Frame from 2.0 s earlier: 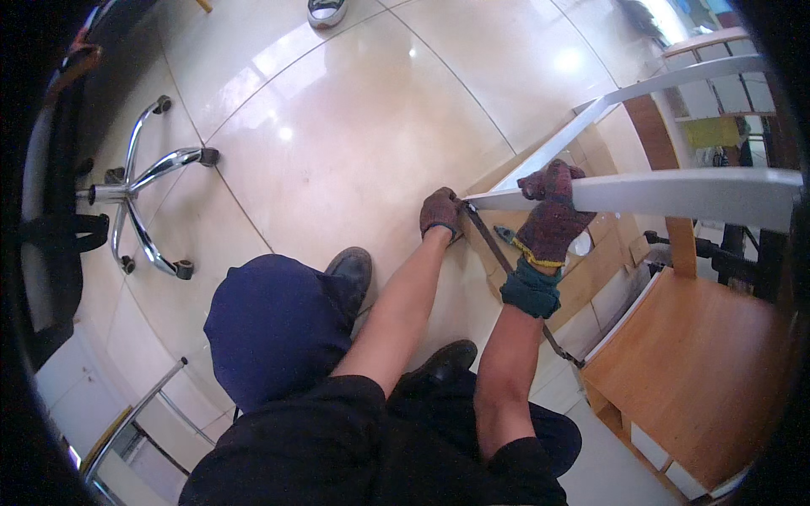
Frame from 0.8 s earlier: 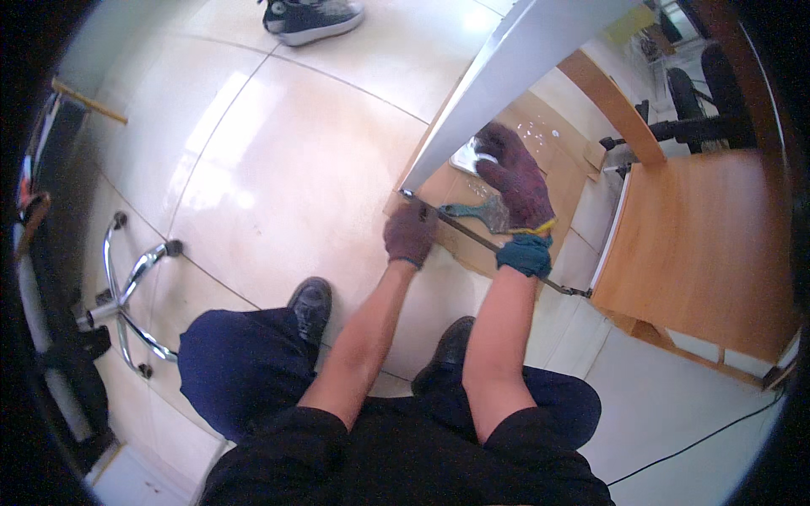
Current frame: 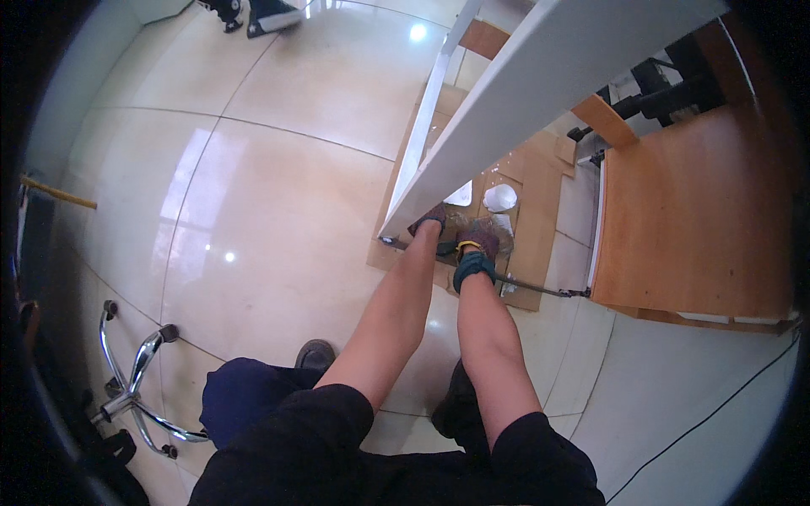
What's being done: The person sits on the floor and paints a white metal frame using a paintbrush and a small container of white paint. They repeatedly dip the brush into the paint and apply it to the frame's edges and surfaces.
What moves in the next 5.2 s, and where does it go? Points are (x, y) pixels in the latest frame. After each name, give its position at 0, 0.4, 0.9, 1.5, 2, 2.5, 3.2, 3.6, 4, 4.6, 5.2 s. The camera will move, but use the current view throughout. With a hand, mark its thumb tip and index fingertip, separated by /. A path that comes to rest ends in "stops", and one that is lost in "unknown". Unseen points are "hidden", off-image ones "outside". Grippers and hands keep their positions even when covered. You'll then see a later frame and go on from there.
clear rectangular plastic container: (461, 192) (462, 189) (450, 196) (455, 192) (456, 194) (438, 198) (437, 157) (431, 155) (427, 150) (426, 152) (456, 189)
small plastic cup of white paint: (500, 199) (500, 199) (495, 197) (511, 188) (495, 190) (483, 191) (496, 200) (497, 196) (497, 194) (499, 196) (493, 189)
left hand: (435, 191)/(422, 190) (426, 192)/(423, 191) (429, 195)/(427, 179) (432, 185)/(433, 166) (443, 175)/(444, 156) (441, 175)/(439, 165) (464, 178)/(458, 173) (462, 175)/(450, 157) (458, 167)/(452, 155) (450, 158)/(447, 149) (445, 172)/(436, 151)
right hand: (462, 226)/(479, 223) (466, 226)/(483, 224) (501, 199)/(505, 195) (535, 188)/(532, 183) (516, 184)/(514, 176) (501, 175)/(494, 171) (501, 176)/(499, 172) (519, 180)/(512, 174) (519, 181)/(510, 176) (520, 187)/(514, 182) (506, 191)/(507, 185)

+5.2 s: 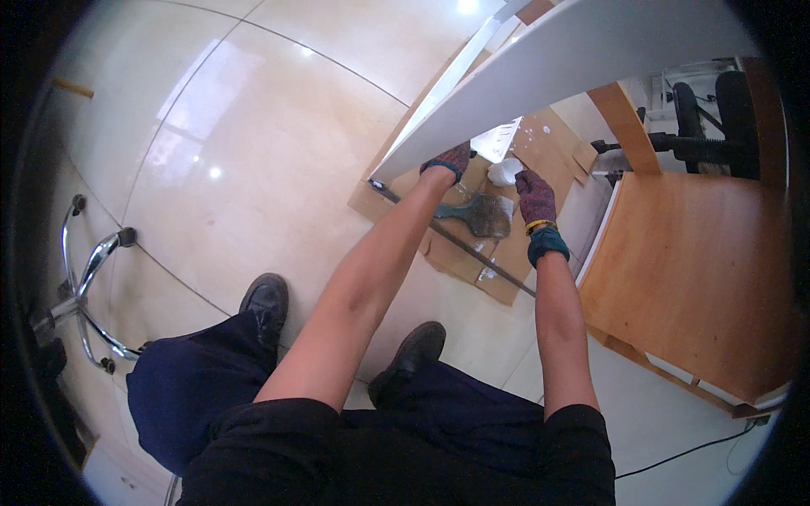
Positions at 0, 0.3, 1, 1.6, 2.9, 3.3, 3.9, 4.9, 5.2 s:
wide paintbrush with green handle: (478, 214) (478, 214) (460, 213) (495, 215) (552, 264) (544, 275) (597, 295) (566, 284) (564, 289)
clear rectangular plastic container: (496, 134) (490, 131) (479, 129) (488, 129) (508, 152) (512, 167) (517, 166) (533, 197) (527, 194)
left hand: (464, 138)/(460, 115) (454, 143)/(454, 118) (445, 142)/(448, 117) (451, 133)/(449, 125) (473, 183)/(454, 164) (476, 197)/(451, 178) (483, 178)/(462, 168) (489, 204)/(478, 187) (472, 208)/(467, 184)
right hand: (517, 179)/(520, 173) (511, 195)/(518, 182) (460, 213)/(460, 206) (495, 237)/(501, 220) (544, 261)/(546, 254) (539, 271)/(540, 261) (580, 306)/(587, 293) (555, 282)/(570, 266) (554, 288)/(566, 273)

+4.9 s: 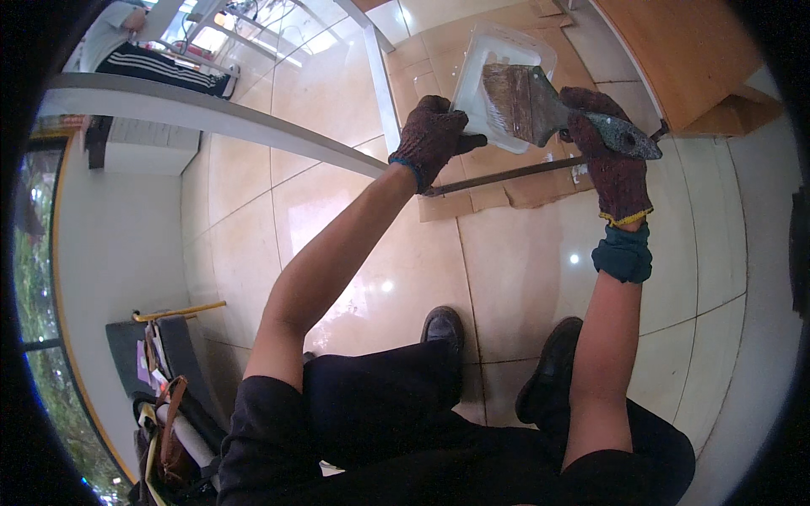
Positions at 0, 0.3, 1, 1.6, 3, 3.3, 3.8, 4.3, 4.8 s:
wide paintbrush with green handle: (557, 114) (561, 120) (567, 113) (583, 114) (613, 132) (507, 185) (474, 187) stops
clear rectangular plastic container: (502, 86) (505, 88) (496, 89) (494, 91) (467, 67) (489, 83) (498, 97) stops
left hand: (479, 129)/(463, 128) (483, 143)/(464, 133) (468, 139)/(455, 122) (479, 119)/(469, 135) (469, 118)/(437, 122) (473, 122)/(448, 111) (465, 119)/(451, 101) stops
right hand: (571, 121)/(570, 95) (575, 127)/(573, 105) (580, 127)/(581, 103) (600, 124)/(603, 103) (643, 159)/(642, 143) (525, 190)/(528, 179) (491, 192)/(492, 182) stops

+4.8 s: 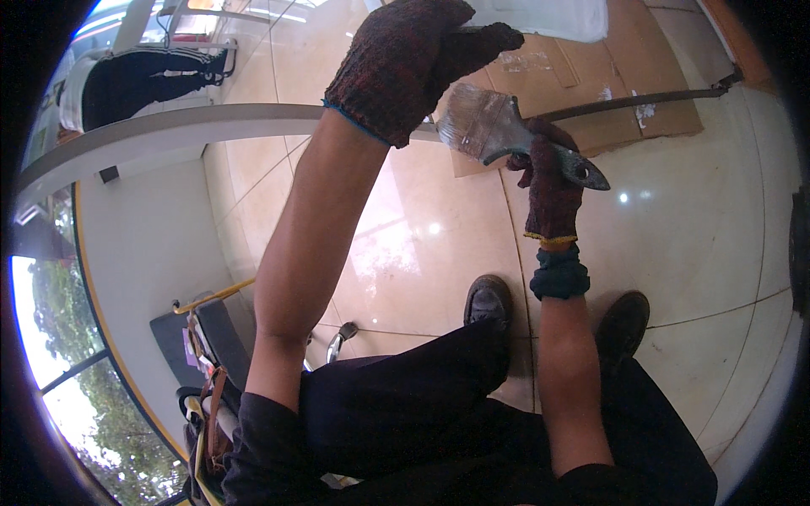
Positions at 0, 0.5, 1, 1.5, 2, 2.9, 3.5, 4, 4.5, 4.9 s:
wide paintbrush with green handle: (516, 134) (517, 136) (518, 135) (504, 124) (474, 101) (487, 96) (529, 161) (567, 152) (739, 141) (654, 38)
clear rectangular plastic container: (539, 16) (545, 17) (551, 24) (558, 32) (564, 24) (582, 23) outside outside outside (565, 2)
left hand: (492, 40)/(467, 26) (495, 38)/(472, 25) (509, 41)/(475, 29) (519, 50)/(476, 38) (491, 26)/(461, 22) (522, 30)/(487, 21) (530, 19)/(474, 20) (534, 26)/(470, 3) (524, 47)/(486, 31) (531, 58)/(510, 38)
right hand: (536, 139)/(536, 123) (533, 141)/(537, 126) (530, 140)/(531, 129) (510, 120)/(512, 109) (460, 75)/(484, 80) (488, 81)/(500, 87) (538, 181)/(543, 161) (566, 183)/(566, 167) (765, 191)/(761, 173) (667, 46)/(663, 17)

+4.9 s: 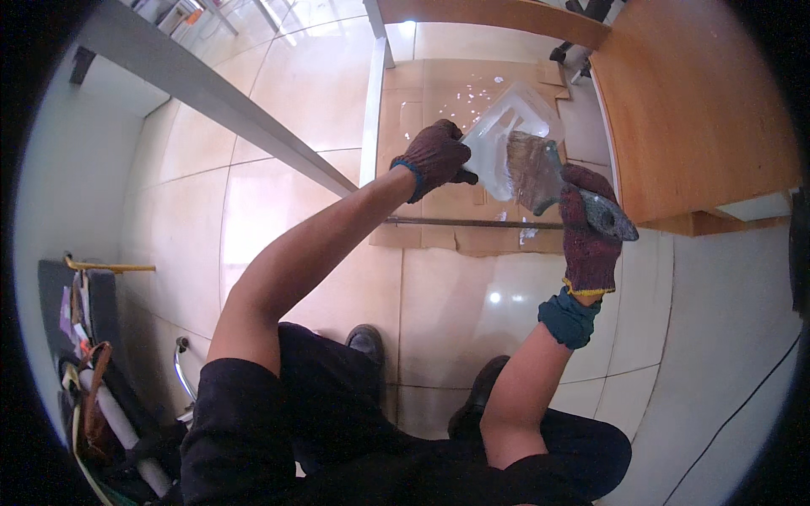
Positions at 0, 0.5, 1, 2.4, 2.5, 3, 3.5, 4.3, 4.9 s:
wide paintbrush with green handle: (557, 183) (534, 179) (529, 179) (551, 205) (564, 189) (566, 197) (553, 235) (422, 245) (430, 251)
clear rectangular plastic container: (511, 139) (508, 137) (505, 140) (480, 149) (484, 154) (482, 156) (471, 138) (511, 175) (513, 191)
left hand: (468, 171)/(460, 152) (467, 184)/(452, 165) (463, 184)/(450, 166) (455, 192)/(432, 179) (457, 198)/(435, 182) (454, 198)/(433, 182) (443, 172)/(414, 158) (474, 182)/(435, 157) (482, 179)/(437, 160)
right hand: (563, 190)/(570, 172) (542, 186)/(546, 169) (539, 189)/(545, 172) (572, 228)/(581, 210) (586, 213)/(595, 198) (594, 219)/(601, 206) (569, 264)/(573, 251) (427, 281)/(435, 266) (432, 282)/(439, 268)

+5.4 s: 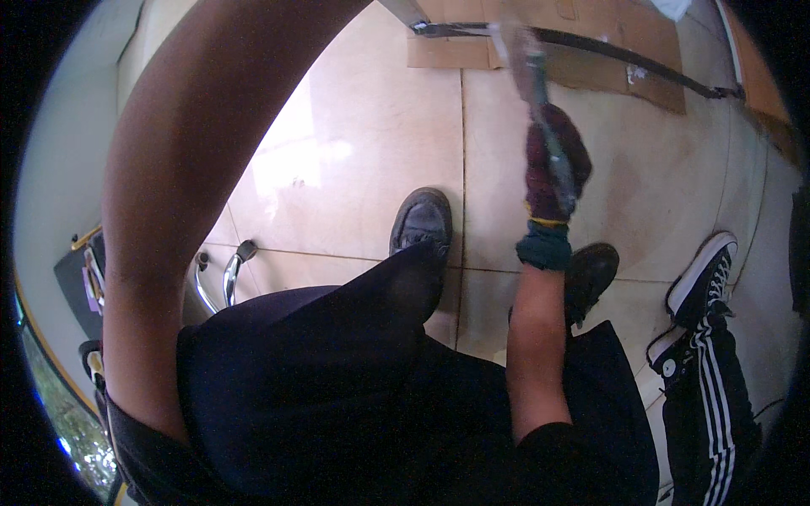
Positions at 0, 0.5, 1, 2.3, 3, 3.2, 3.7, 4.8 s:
wide paintbrush with green handle: (537, 89) (668, 134) (662, 121) (635, 82) (525, 53) (586, 88) (533, 53) (555, 80)
clear rectangular plastic container: (671, 8) outside outside outside outside outside outside outside
right hand: (533, 125)/(548, 107) (664, 162)/(675, 158) (645, 115)/(661, 116) (608, 103)/(633, 95) (513, 104)/(533, 82) (575, 116)/(588, 100) (503, 90)/(514, 68) (525, 158)/(530, 121)

